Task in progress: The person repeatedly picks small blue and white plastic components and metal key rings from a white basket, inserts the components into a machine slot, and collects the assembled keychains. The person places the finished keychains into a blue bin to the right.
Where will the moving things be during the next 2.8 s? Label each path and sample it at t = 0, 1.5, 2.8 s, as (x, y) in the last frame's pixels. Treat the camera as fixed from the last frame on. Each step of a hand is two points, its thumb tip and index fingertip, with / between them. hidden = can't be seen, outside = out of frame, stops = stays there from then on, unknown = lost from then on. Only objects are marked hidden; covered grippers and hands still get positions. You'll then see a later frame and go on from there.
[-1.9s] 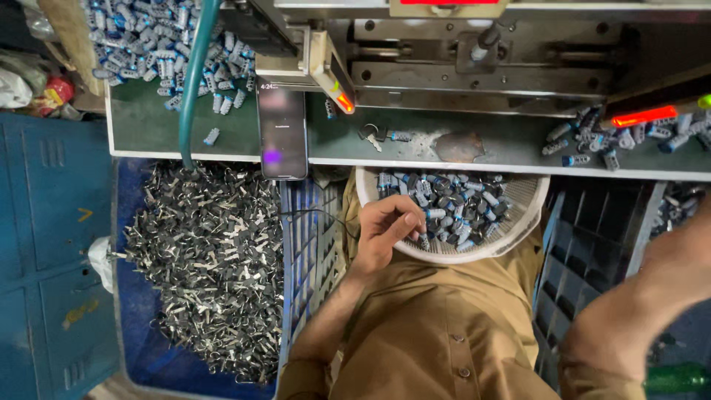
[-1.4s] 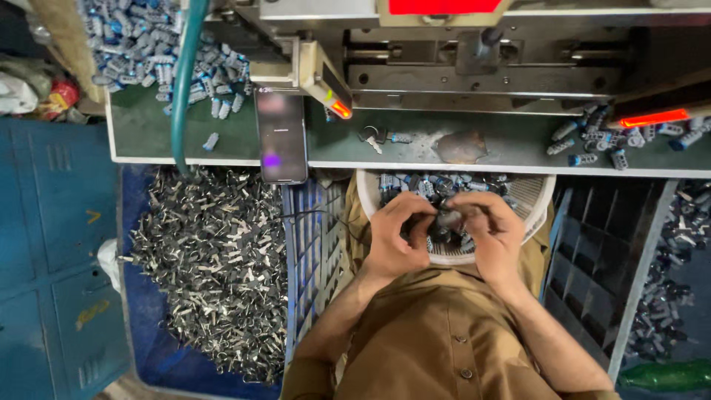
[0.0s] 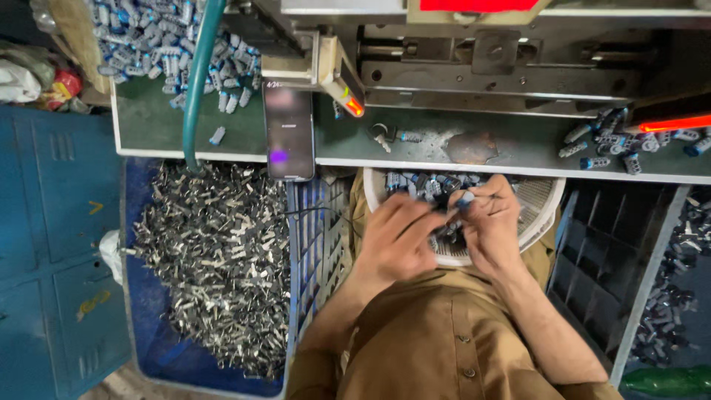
small blue and white component: (464, 200) (493, 52) hidden
small blue and white component: hidden (445, 205) (493, 182)
black-headed keys on ring: hidden (417, 205) (412, 229)
left hand: (422, 231)/(439, 216) (429, 210)/(432, 199) (430, 222)/(428, 215)
right hand: (467, 199)/(478, 192) (637, 166)/(638, 148) (482, 195)/(503, 176)

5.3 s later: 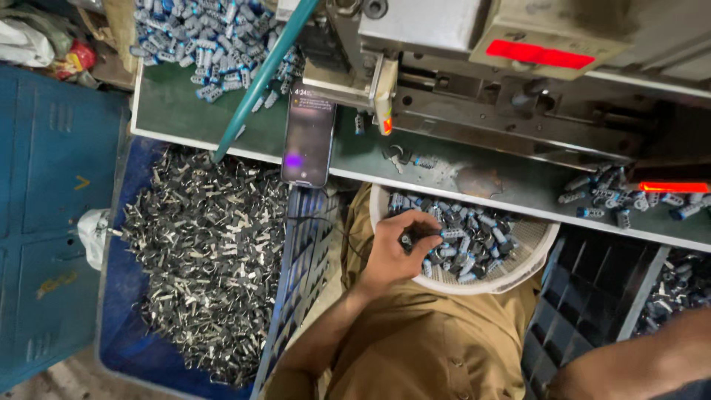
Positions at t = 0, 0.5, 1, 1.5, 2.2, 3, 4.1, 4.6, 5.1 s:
white plastic basket: (462, 236) (462, 236) (462, 236) (462, 236) (462, 236) (462, 236) (462, 215) (455, 225) (454, 224)
small blue and white component: (451, 233) (461, 241) (474, 231) (547, 129) hidden hidden hidden hidden hidden
black-headed keys on ring: (417, 234) (432, 240) (457, 242) hidden hidden hidden hidden hidden hidden
left hand: (438, 240)/(435, 228) (449, 247)/(446, 237) (444, 248)/(459, 239) (375, 253)/(409, 241) (423, 229)/(422, 217) (451, 213)/(456, 202) (436, 188)/(437, 179) (429, 195)/(430, 186) (449, 221)/(446, 208)
right hand: (603, 239)/(618, 221) (471, 247)/(473, 236) (472, 233)/(484, 221) (553, 146)/(568, 139) (622, 195)/(637, 175) (696, 233)/(694, 218) (548, 219)/(542, 213) (545, 233)/(545, 224) (469, 219)/(470, 210)

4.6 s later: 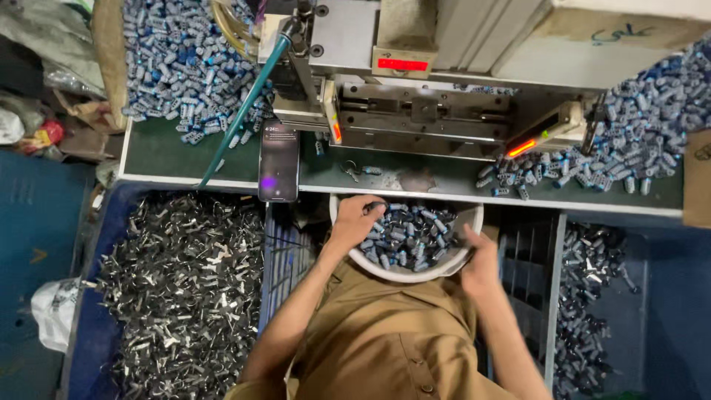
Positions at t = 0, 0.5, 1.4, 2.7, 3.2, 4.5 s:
small blue and white component: hidden (406, 217) (401, 203) hidden hidden hidden
left hand: (383, 211)/(382, 204) (399, 221)/(396, 212) (392, 210)/(389, 209) (412, 226)/(409, 231) (397, 224)/(396, 235) (401, 231)/(408, 216)
right hand: (473, 227)/(473, 222) (415, 220)/(414, 212) (409, 204)/(419, 196) (442, 155)/(444, 143) (562, 140)/(580, 132) (418, 230)/(425, 222)

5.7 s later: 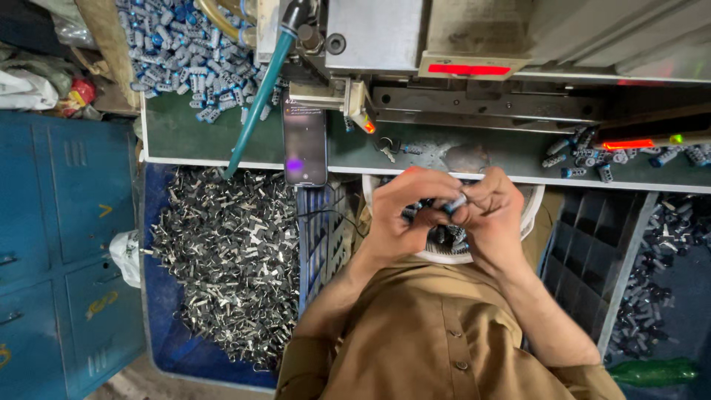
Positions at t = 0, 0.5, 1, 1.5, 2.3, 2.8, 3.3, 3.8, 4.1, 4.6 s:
small blue and white component: (455, 203) (461, 170) hidden hidden hidden hidden hidden hidden hidden hidden
small blue and white component: hidden hidden hidden hidden (445, 207) (468, 213) (496, 122) hidden hidden hidden
black-headed keys on ring: hidden hidden hidden hidden (425, 209) (440, 214) hidden hidden hidden hidden
left hand: (434, 216)/(446, 195) (433, 207)/(434, 189) (428, 218)/(431, 218) (429, 219)/(425, 206) (441, 220)/(446, 203) (452, 219)/(451, 208) (419, 205)/(421, 197) (406, 194)/(412, 208) (408, 194)/(410, 207) (395, 198)/(397, 211)
right hand: (456, 205)/(477, 196) (475, 165)/(487, 164) (507, 94)/(494, 96) (612, 210)/(619, 201) (559, 209)/(565, 198) (467, 215)/(476, 205) (504, 120)/(521, 116) (505, 77)/(501, 69) (509, 122)/(498, 117) (697, 142)/(692, 144)

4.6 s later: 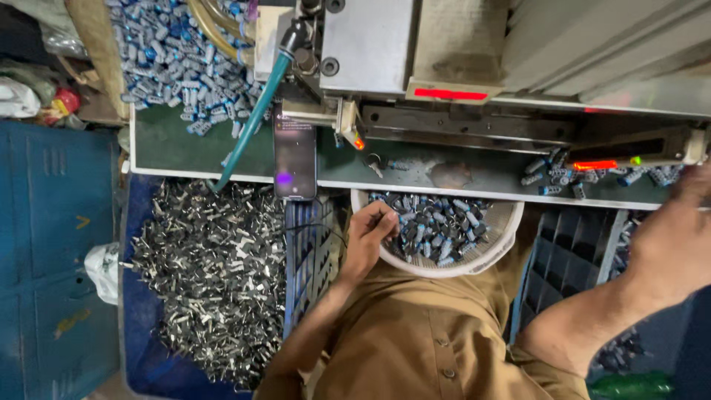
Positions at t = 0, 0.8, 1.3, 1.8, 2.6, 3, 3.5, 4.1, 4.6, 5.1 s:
small blue and white component: hidden hidden hidden hidden (439, 226) (453, 223) (458, 226) (477, 208) hidden hidden
black-headed keys on ring: hidden hidden hidden hidden (421, 227) (425, 231) (435, 235) (418, 238) hidden hidden
left hand: (393, 215)/(395, 227) (436, 231)/(432, 216) (417, 243)/(423, 244) (430, 226)/(428, 215) (430, 233)/(428, 223) (444, 234)/(437, 222) (442, 238)/(443, 228) (421, 240)/(424, 231) (418, 229)/(426, 243) (415, 226)/(420, 238)
right hand: (682, 171)/(677, 171) (462, 223)/(468, 216) (462, 218)/(481, 209) (523, 97)/(519, 99) (684, 165)/(700, 148) (668, 186)/(679, 170) (458, 228)/(464, 216) (480, 208)/(491, 200) (505, 101)/(497, 104) (552, 219)/(548, 213)

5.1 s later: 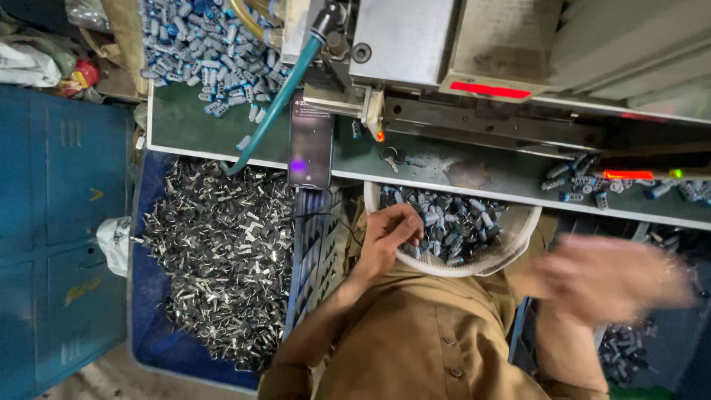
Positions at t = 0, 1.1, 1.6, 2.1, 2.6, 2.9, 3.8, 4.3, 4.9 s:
small blue and white component: hidden hidden hidden hidden hidden hidden hidden (457, 218) (490, 180)
black-headed keys on ring: hidden hidden hidden hidden hidden hidden hidden (436, 226) (420, 229)
left hand: (414, 218)/(419, 231) (429, 223)/(425, 212) (426, 230)/(433, 219) (353, 237)/(392, 233) (412, 241)/(412, 226) (425, 244)/(426, 229) (441, 234)/(442, 218) (445, 228)/(443, 217) (426, 230)/(425, 222)
right hand: (556, 215)/(552, 209) (451, 224)/(449, 213) (445, 221)/(456, 208) (519, 120)/(520, 115) (585, 162)/(593, 130) (681, 191)/(697, 179) (468, 226)/(467, 210) (457, 222)/(464, 209) (491, 182)/(506, 172)

